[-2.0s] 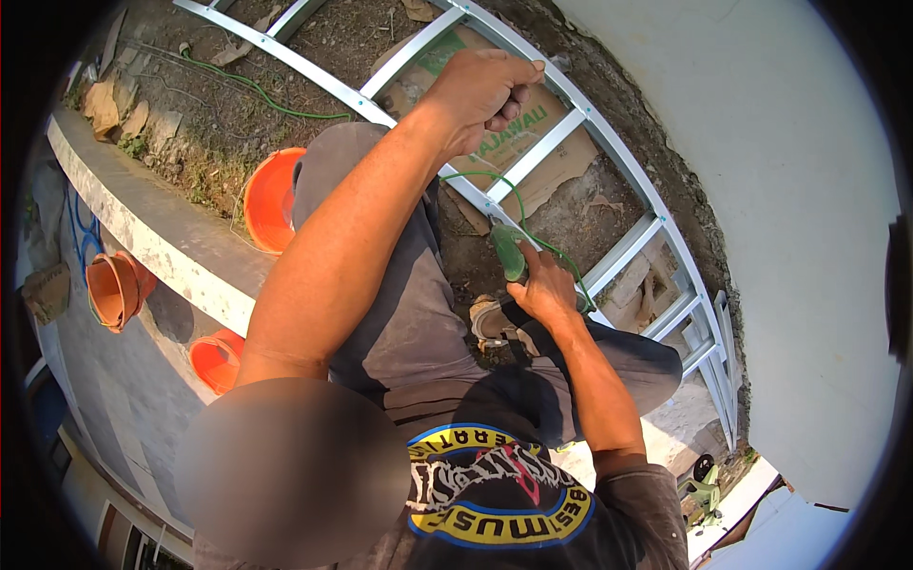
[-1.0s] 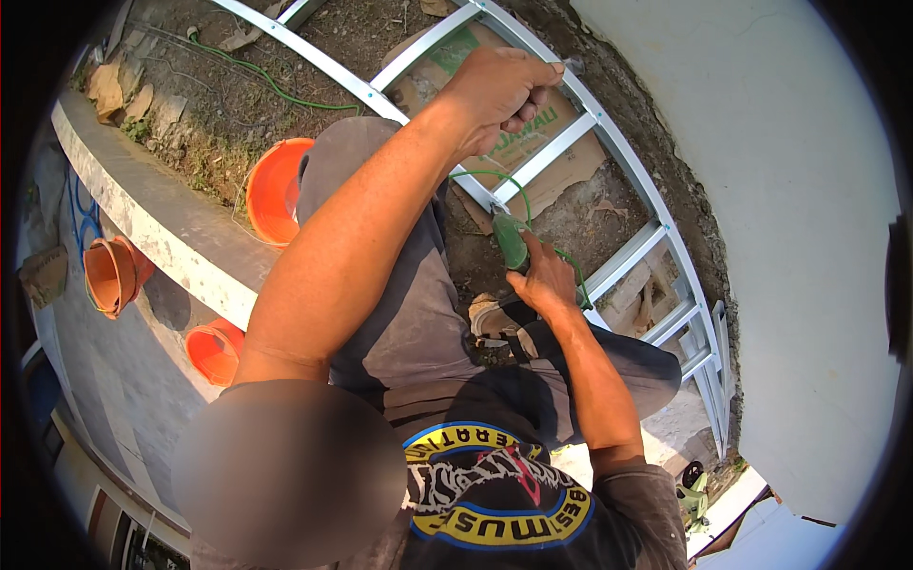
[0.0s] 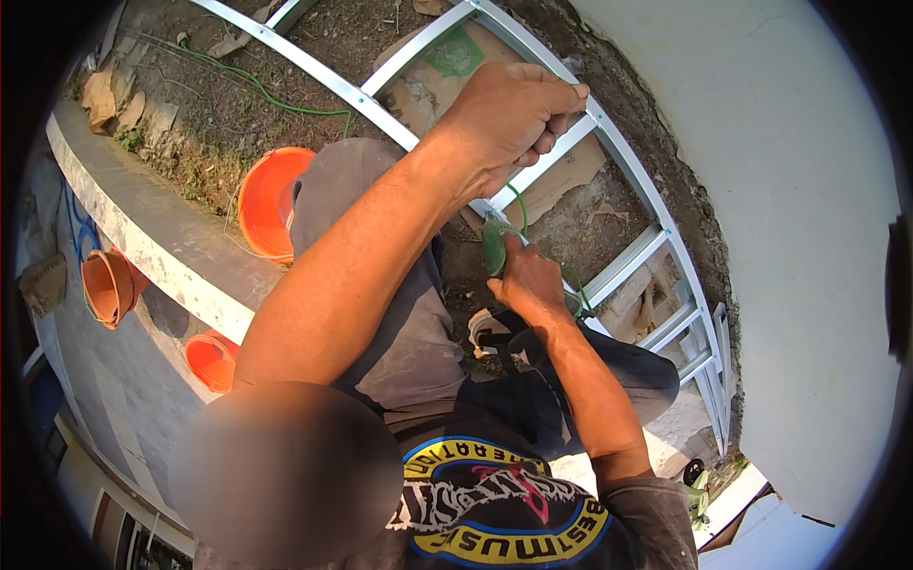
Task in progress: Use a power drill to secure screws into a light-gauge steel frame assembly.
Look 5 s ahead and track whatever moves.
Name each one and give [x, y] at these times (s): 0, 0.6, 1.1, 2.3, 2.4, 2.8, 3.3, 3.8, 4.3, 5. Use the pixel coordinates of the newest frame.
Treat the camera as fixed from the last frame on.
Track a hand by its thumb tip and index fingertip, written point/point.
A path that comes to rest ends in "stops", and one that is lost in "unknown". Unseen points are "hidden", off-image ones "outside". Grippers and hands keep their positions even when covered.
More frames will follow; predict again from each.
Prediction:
green corded power drill: [496, 248] [498, 248] [510, 240] [516, 231] [555, 235] [673, 281] [677, 284] [673, 287] [676, 161] [642, 128]
handful of blue screws: hidden hidden hidden hidden hidden [535, 135] [547, 143] [554, 148] [594, 67] [588, 48]
left hand: [587, 96]/[575, 111] [566, 101]/[580, 106] [570, 91]/[580, 95] [564, 82]/[563, 85] [553, 82]/[553, 86] [579, 107]/[574, 113] [590, 121]/[578, 130] [605, 126]/[592, 140] [621, 33]/[617, 54] unknown
right hand: [494, 281]/[513, 243] [499, 284]/[516, 243] [513, 272]/[526, 231] [529, 263]/[532, 225] [562, 268]/[573, 229] [684, 332]/[693, 272] [686, 330]/[693, 275] [689, 328]/[688, 279] [683, 168]/[686, 162] [647, 132]/[653, 132]

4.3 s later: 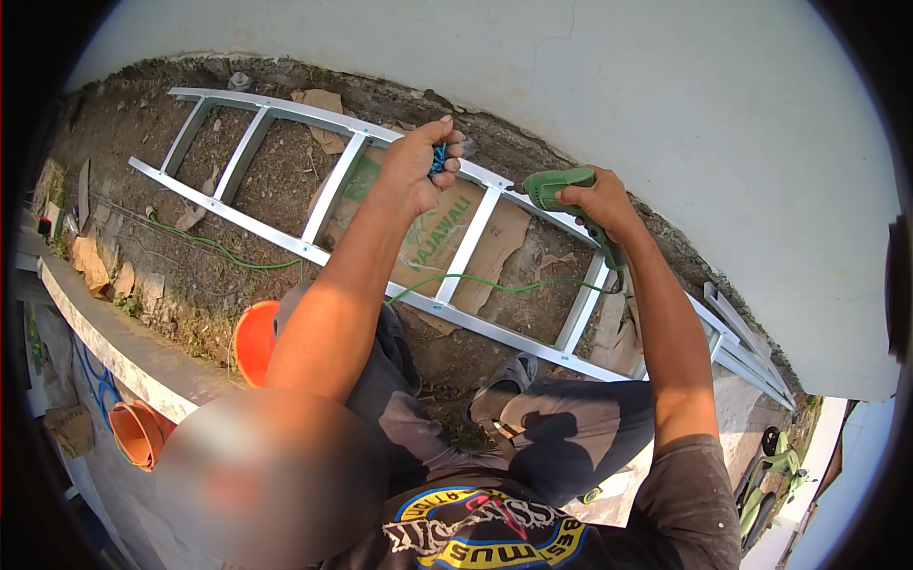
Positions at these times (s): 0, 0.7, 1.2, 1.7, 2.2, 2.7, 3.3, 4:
green corded power drill: [558, 190] [529, 175] [517, 165] stops
handful of blue screws: [438, 158] [425, 147] [416, 138] [408, 144] [413, 145] stops
right hand: [564, 192]/[570, 185] [533, 177]/[541, 172] [523, 166]/[533, 161] [516, 162]/[527, 161] [517, 166]/[530, 166] stops

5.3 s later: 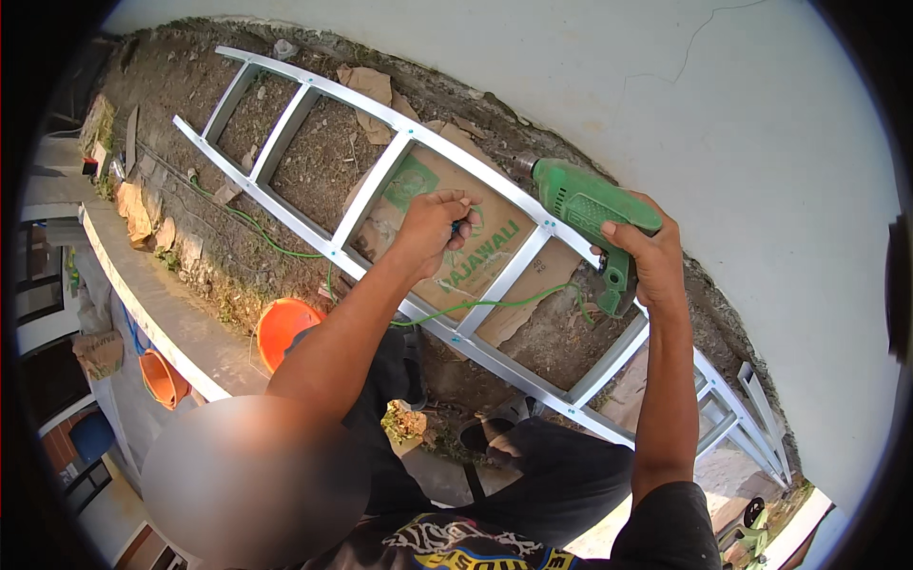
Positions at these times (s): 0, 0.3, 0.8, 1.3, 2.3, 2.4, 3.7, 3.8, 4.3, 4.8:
green corded power drill: [591, 208] [715, 272] hidden hidden hidden hidden hidden hidden [520, 452] [134, 431]
handful of blue screws: [458, 227] hidden hidden hidden hidden hidden [78, 458] [75, 430] [53, 263] [58, 195]
left hand: [469, 200]/[477, 202] [442, 323]/[441, 320] [178, 444]/[193, 432] [48, 396]/[65, 404] unknown
right hand: [611, 225]/[611, 199] [758, 327]/[738, 263] unknown

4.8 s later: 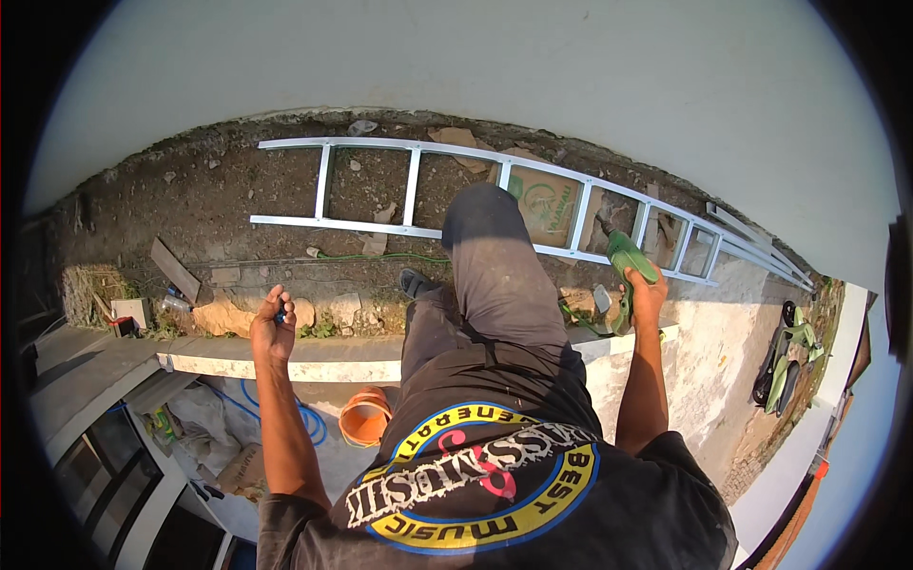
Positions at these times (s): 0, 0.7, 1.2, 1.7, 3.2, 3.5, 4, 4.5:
green corded power drill: [628, 258] [582, 245] [555, 277] [560, 348] [531, 287] [509, 271] [491, 260] [490, 262]
handful of blue screws: [280, 315] [275, 122] [356, 58] hidden hidden hidden hidden hidden
left hand: [272, 297]/[276, 287] [286, 98]/[293, 103] [381, 44]/[371, 55] [500, 51]/[468, 41] [481, 178]/[458, 165] [493, 195]/[477, 180] [481, 242]/[466, 237] [486, 244]/[471, 239]
right hand: [630, 268]/[636, 260] [574, 249]/[587, 250] [548, 283]/[563, 284] [544, 350]/[565, 359] [521, 292]/[537, 295] [500, 273]/[514, 280] [479, 264]/[498, 266] [479, 265]/[498, 267]

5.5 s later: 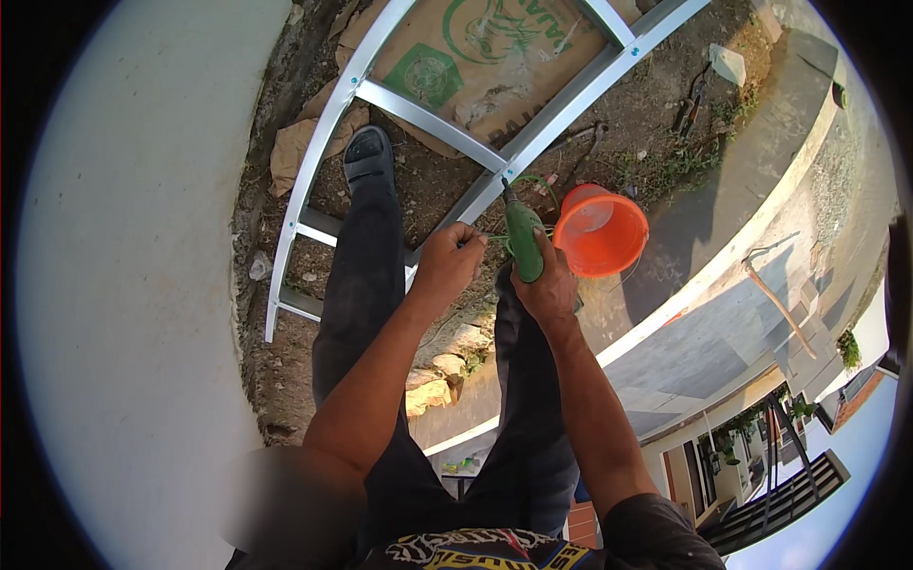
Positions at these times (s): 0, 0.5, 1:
handful of blue screws: hidden [458, 231] [440, 216]
left hand: [484, 239]/[484, 246] [484, 229]/[485, 232] [458, 210]/[466, 210]

